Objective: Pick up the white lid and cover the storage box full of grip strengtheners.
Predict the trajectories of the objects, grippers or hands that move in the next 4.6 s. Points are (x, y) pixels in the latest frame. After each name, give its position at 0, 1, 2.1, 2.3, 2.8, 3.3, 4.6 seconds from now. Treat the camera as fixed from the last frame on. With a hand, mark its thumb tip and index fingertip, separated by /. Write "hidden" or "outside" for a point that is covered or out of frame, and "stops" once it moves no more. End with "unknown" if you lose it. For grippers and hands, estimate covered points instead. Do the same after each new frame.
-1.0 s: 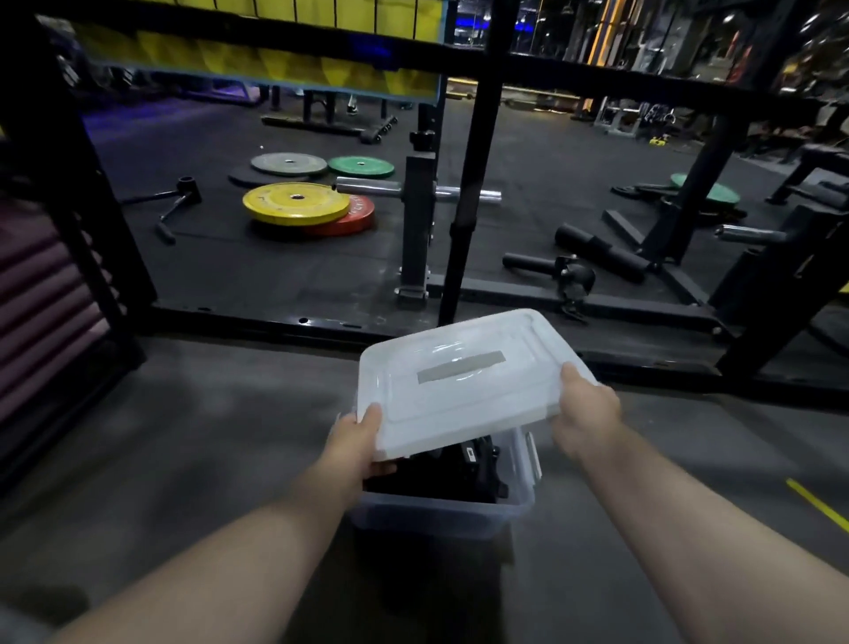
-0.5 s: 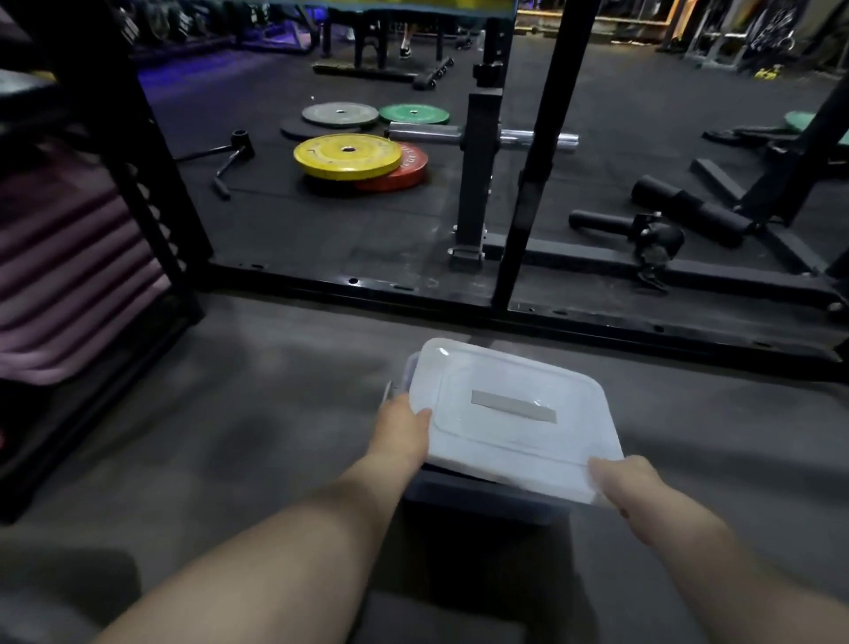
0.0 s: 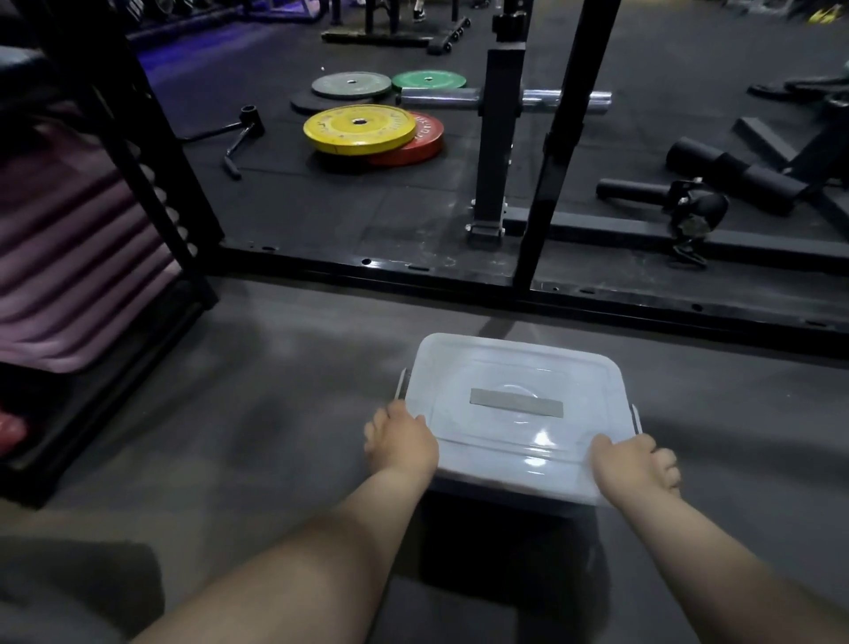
left hand: (415, 412)/(400, 404) (429, 410)/(411, 404) (445, 396)/(426, 364) (477, 402)/(450, 367) (571, 412)/(554, 373) (588, 417)/(577, 377) (513, 420)/(515, 383)
right hand: (609, 442)/(646, 451) (432, 400)/(439, 365) (462, 401)/(468, 367) (515, 405)/(523, 371) (581, 413)/(572, 379) (605, 410)/(642, 410) (611, 410)/(622, 406)

